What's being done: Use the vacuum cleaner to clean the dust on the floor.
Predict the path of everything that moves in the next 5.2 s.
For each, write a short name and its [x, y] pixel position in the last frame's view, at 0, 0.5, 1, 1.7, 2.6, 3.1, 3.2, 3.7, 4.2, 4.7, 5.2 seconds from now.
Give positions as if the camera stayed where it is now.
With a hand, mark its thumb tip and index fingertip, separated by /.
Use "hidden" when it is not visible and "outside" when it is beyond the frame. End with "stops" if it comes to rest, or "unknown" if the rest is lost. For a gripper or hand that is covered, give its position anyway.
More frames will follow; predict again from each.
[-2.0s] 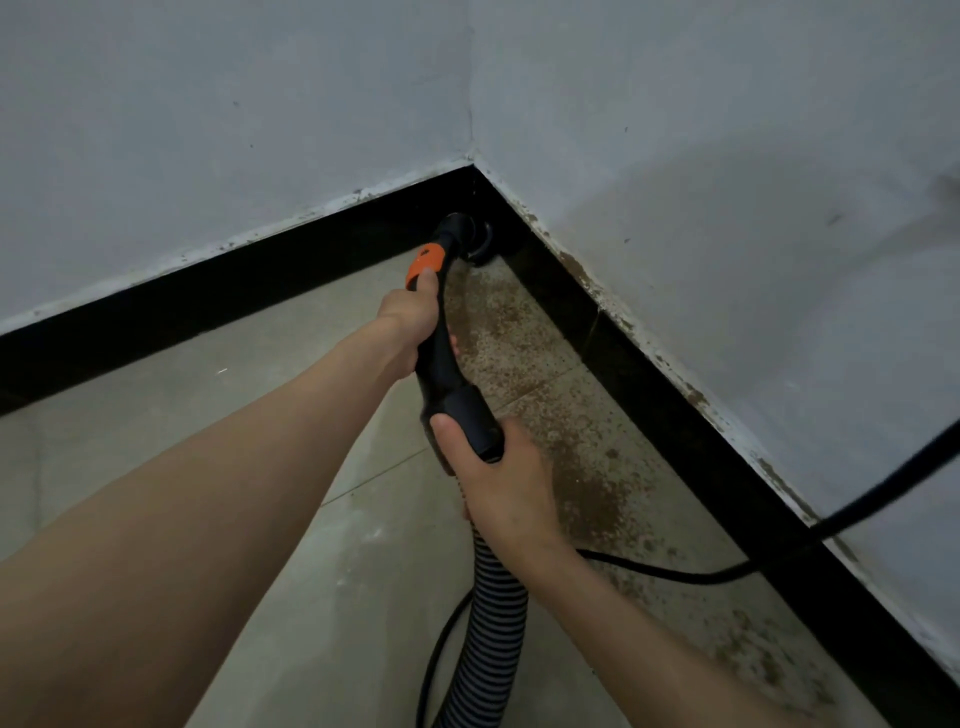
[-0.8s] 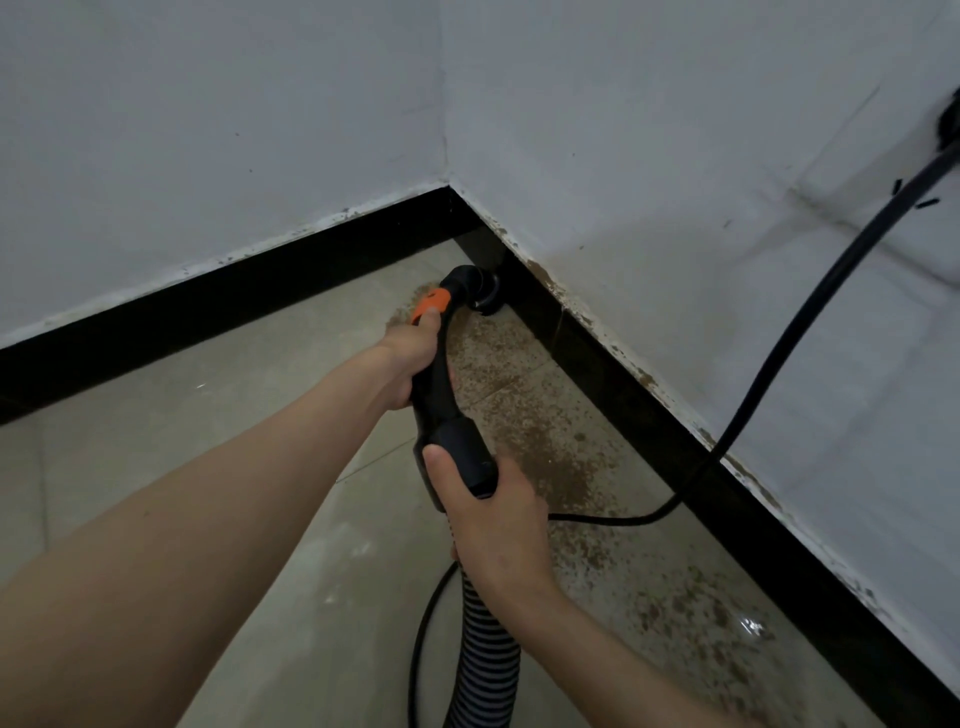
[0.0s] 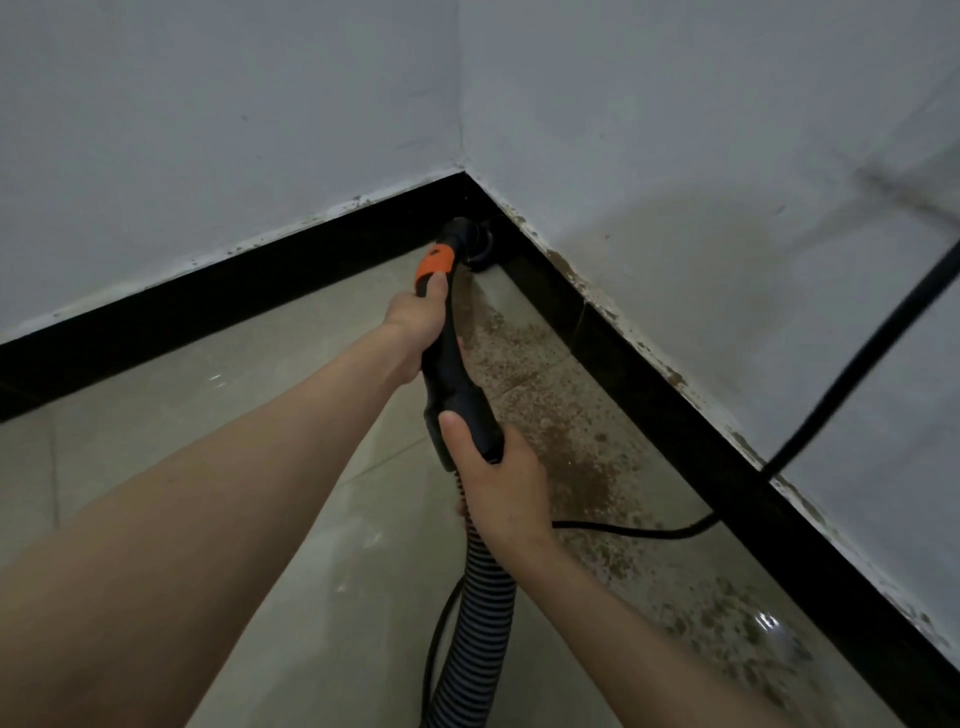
black and orange vacuum handle with brush nozzle and ribbed hose: [444, 374] [438, 354] [421, 329] [422, 330] [439, 365] [435, 379] [419, 367] [366, 332] [369, 337] [381, 354] [393, 378]
left hand: [441, 269]/[439, 310] [432, 255]/[426, 288] [423, 239]/[407, 275] [434, 240]/[421, 276] [450, 270]/[449, 311] [444, 271]/[441, 310] [425, 261]/[422, 295] [372, 241]/[372, 279] [381, 250]/[381, 289] [398, 264]/[392, 298] [419, 286]/[420, 320]
right hand: [445, 412]/[458, 438] [437, 384]/[441, 409] [424, 355]/[423, 402] [424, 355]/[423, 407] [442, 399]/[447, 458] [434, 422]/[442, 476] [417, 409]/[426, 462] [357, 357]/[370, 409] [358, 364]/[370, 419] [369, 385]/[383, 446] [386, 419]/[394, 485]

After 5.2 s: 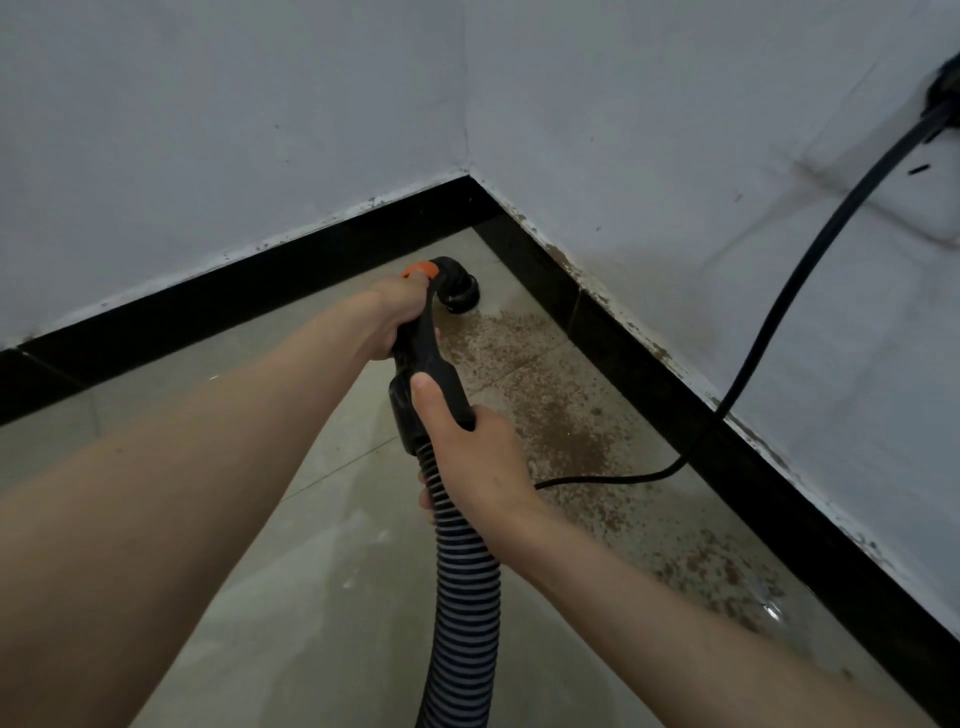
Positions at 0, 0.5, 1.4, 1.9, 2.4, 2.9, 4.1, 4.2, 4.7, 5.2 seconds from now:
black and orange vacuum handle with brush nozzle and ribbed hose: [415, 347] [434, 367] [448, 333] [373, 367] [357, 373] [368, 383] [426, 433] [441, 433] [503, 426] [498, 421]
left hand: [435, 271]/[435, 302] [432, 281]/[439, 325] [442, 249]/[439, 282] [356, 274]/[361, 303] [341, 290]/[348, 321] [362, 298]/[367, 330] [414, 338]/[422, 372] [425, 339]/[434, 374] [475, 339]/[479, 364] [478, 330]/[480, 359]
right hand: [415, 372]/[419, 434] [438, 398]/[446, 450] [453, 356]/[460, 367] [372, 387]/[386, 427] [350, 400]/[380, 437] [359, 413]/[386, 453] [429, 476]/[455, 508] [447, 476]/[471, 507] [515, 469]/[537, 501] [507, 467]/[528, 501]

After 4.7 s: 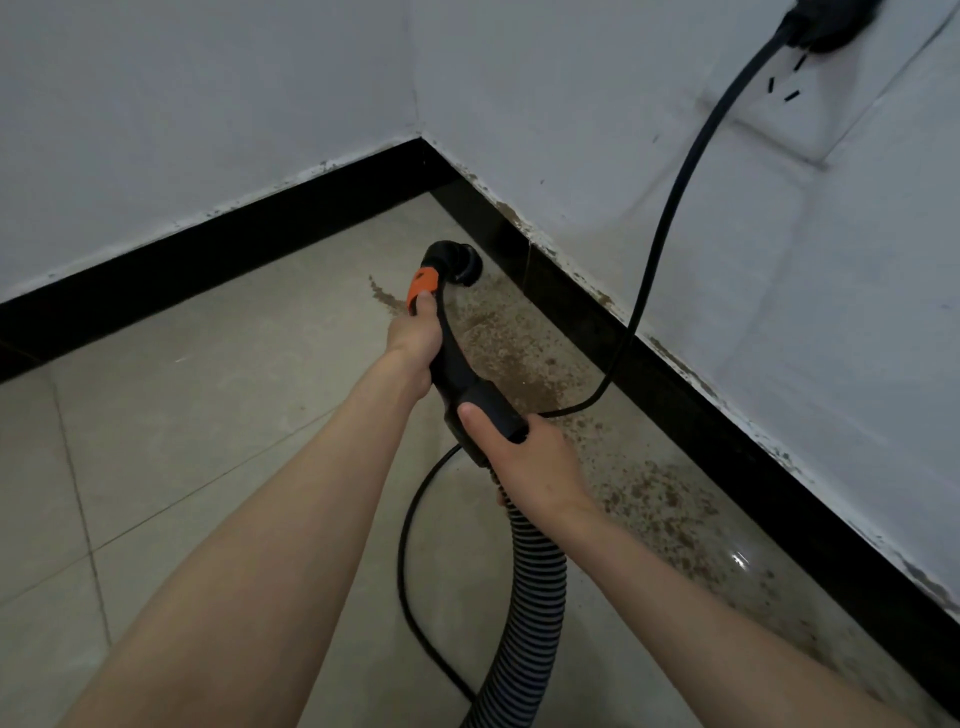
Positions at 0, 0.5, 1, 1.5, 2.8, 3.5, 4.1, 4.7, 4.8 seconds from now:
black and orange vacuum handle with brush nozzle and ribbed hose: [454, 371] [448, 366] [280, 360] [305, 378] [421, 413] [447, 389] [342, 469] [421, 456] [436, 449]
left hand: [426, 291]/[434, 318] [428, 282]/[435, 313] [247, 267]/[271, 305] [288, 292]/[303, 325] [390, 325]/[408, 355] [430, 301]/[438, 334] [329, 359]/[352, 398] [393, 357]/[414, 386] [407, 351]/[427, 384]
right hand: [460, 402]/[486, 435] [451, 399]/[476, 434] [266, 395]/[327, 419] [295, 411]/[345, 442] [427, 452]/[462, 487] [438, 427]/[470, 457] [325, 525]/[370, 548] [421, 505]/[457, 540] [441, 496]/[472, 538]

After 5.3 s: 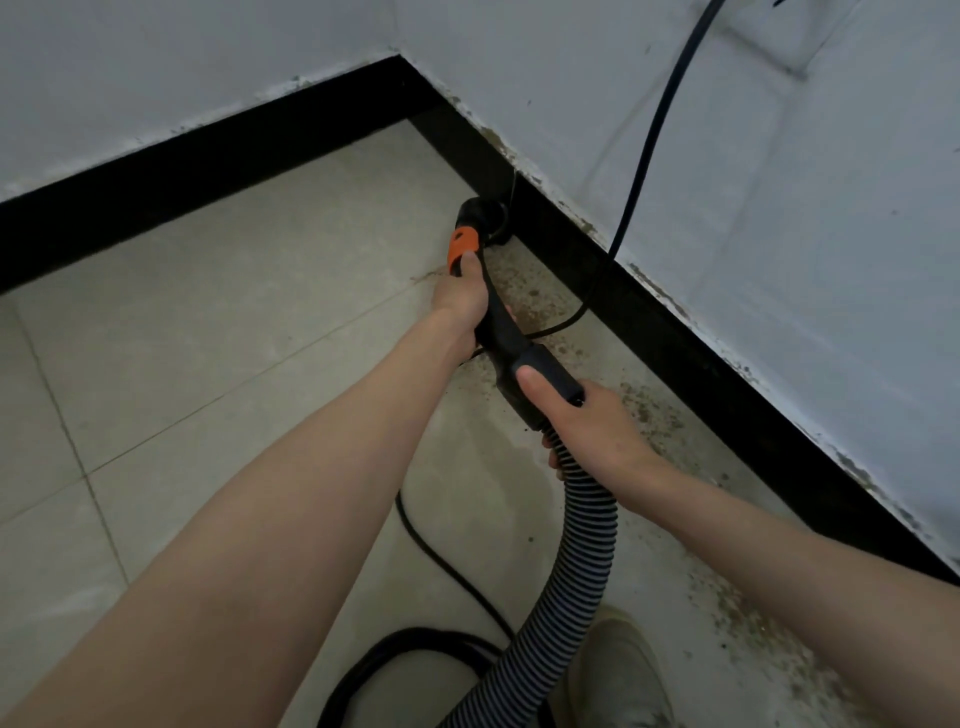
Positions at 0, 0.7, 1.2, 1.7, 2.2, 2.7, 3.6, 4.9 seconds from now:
black and orange vacuum handle with brush nozzle and ribbed hose: [501, 335] [335, 369] [327, 466] [399, 477] [484, 419] [529, 382] [473, 465] [573, 400]
left hand: [471, 251]/[480, 279] [292, 269]/[314, 311] [251, 373]/[295, 406] [321, 391]/[343, 413] [420, 337]/[443, 363] [485, 293]/[490, 322] [404, 380]/[427, 402] [540, 308]/[536, 336]
right hand: [518, 364]/[538, 408] [351, 404]/[398, 439] [349, 511]/[420, 533] [445, 524]/[493, 543] [533, 460]/[568, 483] [569, 427]/[586, 459] [527, 512]/[567, 520] [617, 455]/[638, 485]

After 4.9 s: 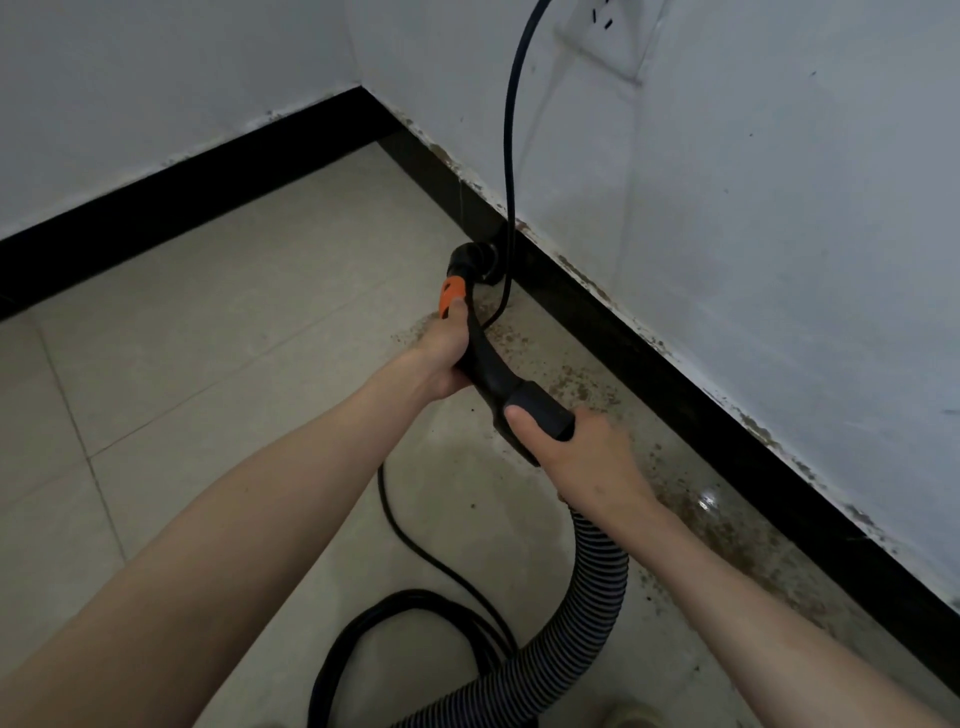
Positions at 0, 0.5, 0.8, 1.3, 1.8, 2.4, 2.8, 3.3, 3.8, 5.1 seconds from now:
black and orange vacuum handle with brush nozzle and ribbed hose: [489, 372] [415, 442] [403, 484] [449, 476] [494, 448] [513, 409] [452, 426] [461, 439] [522, 408] [488, 516]
left hand: [463, 295]/[470, 322] [353, 370]/[367, 391] [339, 417]/[353, 437] [417, 420]/[440, 441] [466, 385]/[490, 411] [494, 341]/[511, 369] [404, 359]/[427, 382] [422, 377]/[447, 402] [497, 342]/[521, 370] [437, 430]/[462, 455]
right hand: [506, 409]/[542, 442] [452, 472]/[493, 489] [438, 523]/[478, 515] [449, 509]/[496, 525] [486, 468]/[530, 508] [496, 422]/[533, 462] [439, 443]/[479, 469] [451, 458]/[493, 485] [504, 421]/[539, 463] [484, 549]/[533, 573]

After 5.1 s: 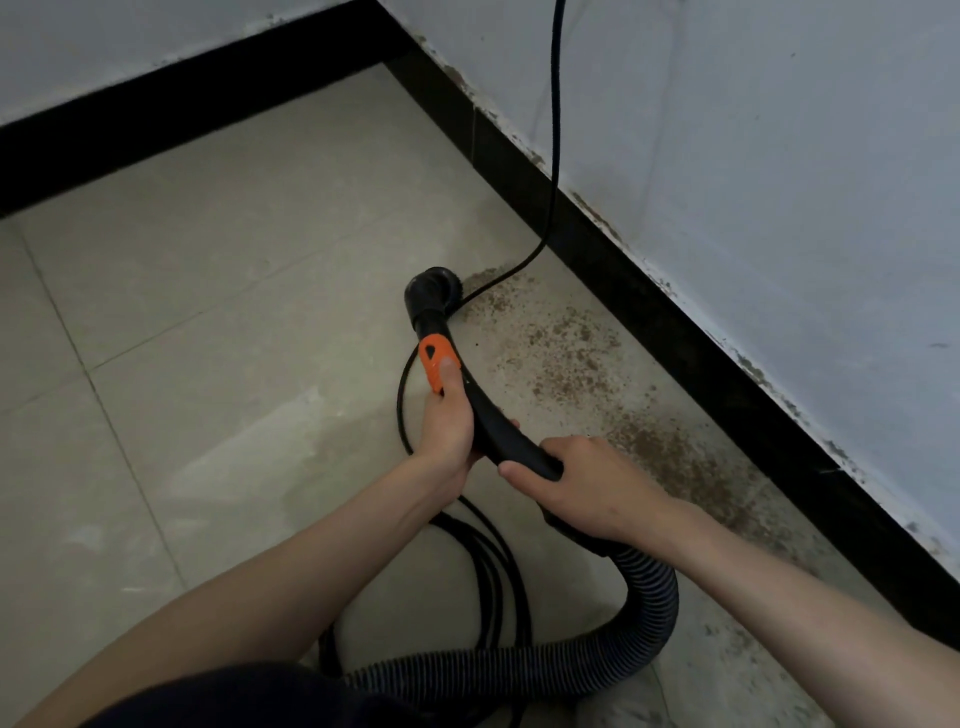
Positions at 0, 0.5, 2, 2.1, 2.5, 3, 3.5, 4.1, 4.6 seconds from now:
black and orange vacuum handle with brush nozzle and ribbed hose: [497, 434] [534, 405] [452, 399] [442, 381] [511, 369] [703, 404] [619, 366] [506, 461] [532, 450]
left hand: [449, 353]/[472, 378] [505, 323]/[518, 362] [420, 328]/[443, 359] [401, 308]/[424, 339] [448, 240]/[474, 269] [733, 266]/[687, 293] [584, 243]/[566, 277] [446, 385]/[470, 412] [474, 373]/[504, 394]
right hand: [494, 461]/[538, 485] [526, 426]/[569, 466] [455, 427]/[503, 461] [441, 405]/[489, 441] [520, 408]/[555, 434] [676, 487]/[698, 489] [638, 402]/[638, 437] [520, 488]/[568, 527] [545, 476]/[583, 508]

